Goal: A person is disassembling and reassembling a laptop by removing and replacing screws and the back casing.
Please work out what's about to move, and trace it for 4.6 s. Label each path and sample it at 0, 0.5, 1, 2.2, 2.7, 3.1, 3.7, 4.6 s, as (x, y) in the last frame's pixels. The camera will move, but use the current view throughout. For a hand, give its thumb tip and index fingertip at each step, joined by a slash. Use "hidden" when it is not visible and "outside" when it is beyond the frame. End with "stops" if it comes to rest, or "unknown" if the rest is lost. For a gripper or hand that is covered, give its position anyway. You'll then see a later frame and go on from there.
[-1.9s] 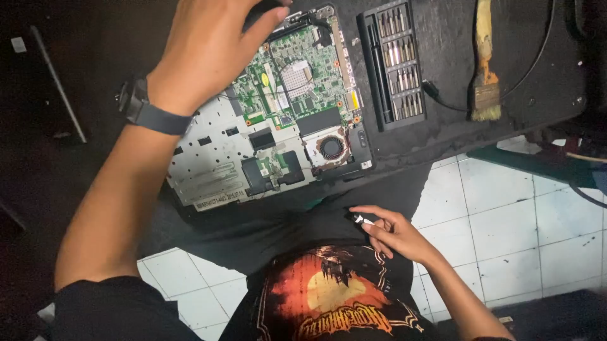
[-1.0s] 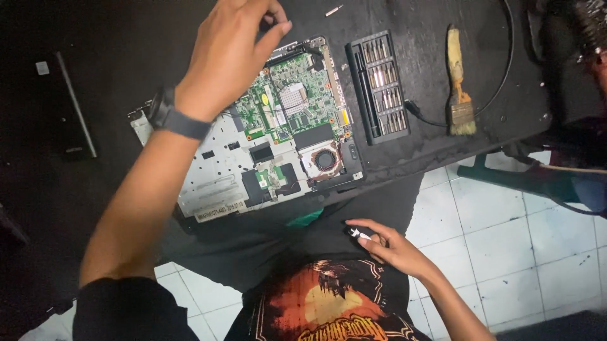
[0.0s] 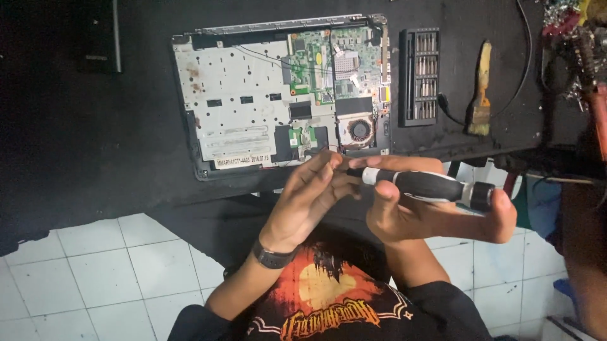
black and white screwdriver: (422, 185) (412, 188) (456, 168) (405, 148) (405, 144) (407, 145) (409, 147) (403, 149)
left hand: (329, 169)/(338, 168) (330, 163)/(338, 163) (345, 155)/(352, 136) (346, 136)/(360, 105) (344, 135)/(361, 105) (359, 154)/(362, 105) (357, 151)/(361, 106) (357, 148)/(361, 105)
right hand: (371, 185)/(369, 162) (370, 185)/(394, 181) (417, 157)/(513, 181) (385, 147)/(425, 151) (386, 144)/(425, 146) (388, 147)/(425, 151) stops

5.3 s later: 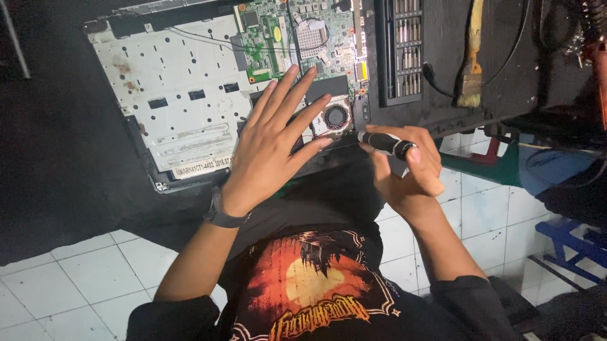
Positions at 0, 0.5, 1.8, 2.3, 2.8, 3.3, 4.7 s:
black and white screwdriver: (387, 144) (463, 46) outside (331, 70) (425, 141) (445, 251) (411, 250)
left hand: (331, 140)/(331, 93) (317, 128)/(323, 110) (296, 128)/(302, 117) (305, 144)/(301, 124) (297, 175)/(284, 173) (309, 214)/(283, 217) (301, 206)/(271, 184)
right hand: (378, 151)/(410, 159) (427, 72)/(445, 36) outside (311, 139)/(307, 129) (370, 162)/(386, 146) (363, 239)/(364, 219) (345, 239)/(343, 210)

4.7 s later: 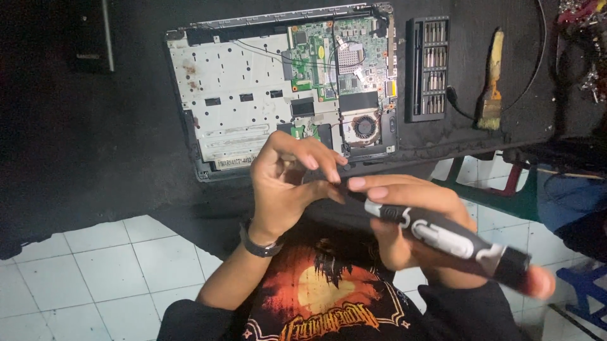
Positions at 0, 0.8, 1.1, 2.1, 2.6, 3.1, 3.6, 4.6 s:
black and white screwdriver: (436, 235) (384, 146) (370, 153) (365, 157) (365, 155) (363, 162) (363, 167) (373, 154)
left hand: (339, 188)/(316, 165) (342, 136)/(347, 110) (343, 135)/(348, 107) (344, 139)/(350, 109) (345, 140)/(352, 113) (344, 140)/(352, 112) (344, 140)/(352, 113) (346, 134)/(352, 111)
right hand: (375, 223)/(374, 197) (366, 147)/(406, 144) (352, 153)/(387, 157) (350, 157)/(377, 163) (355, 160)/(373, 158) (360, 163)/(366, 172) (361, 164)/(366, 176) (361, 158)/(385, 157)

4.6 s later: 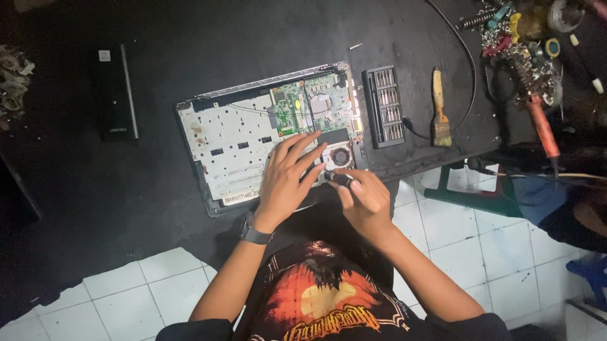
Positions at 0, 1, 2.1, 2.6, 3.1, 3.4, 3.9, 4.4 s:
black and white screwdriver: (341, 179) (342, 178) (344, 180) (340, 182) (338, 182) (339, 180) (400, 202) (372, 224)
left hand: (324, 164)/(327, 146) (325, 167)/(330, 153) (325, 159)/(327, 152) (320, 157)/(324, 150) (319, 159)/(323, 153) (319, 157)/(324, 153) (317, 151)/(323, 142) (339, 170)/(332, 140)
right hand: (335, 183)/(348, 181) (329, 180)/(352, 181) (337, 184)/(351, 184) (335, 186)/(348, 183) (336, 186)/(347, 184) (337, 182)/(348, 183) (391, 206)/(409, 172) (368, 223)/(356, 211)

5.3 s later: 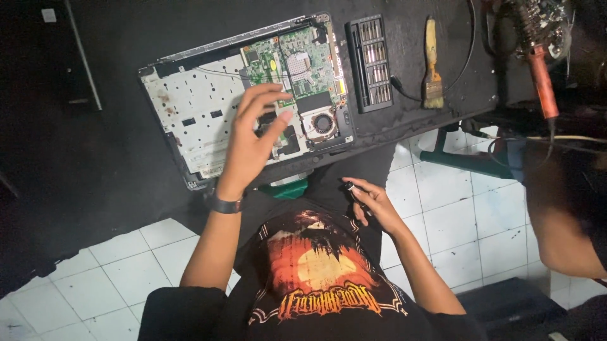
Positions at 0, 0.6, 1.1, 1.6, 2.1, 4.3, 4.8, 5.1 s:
left hand: (291, 116)/(290, 96) (186, 152)/(188, 142) (171, 186)/(170, 183) (192, 213)/(170, 216) (192, 211)/(180, 217) (190, 213)/(168, 218) stops

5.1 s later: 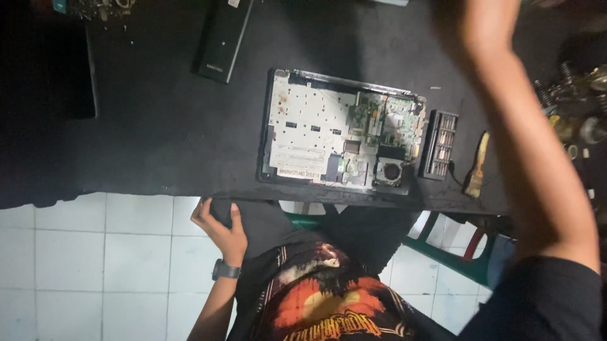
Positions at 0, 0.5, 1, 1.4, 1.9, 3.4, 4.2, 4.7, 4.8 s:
black and white screwdriver: hidden (398, 97) (319, 112) (319, 119) (342, 123) (376, 143) (365, 153) stops
flat black laptop battery: hidden (341, 111) (309, 143) (308, 147) stops
left hand: (233, 204)/(211, 200) (233, 206)/(213, 201) (232, 207)/(212, 201) (232, 206)/(212, 200) (233, 206)/(212, 200) (320, 183)/(319, 139) (341, 188)/(339, 146) stops

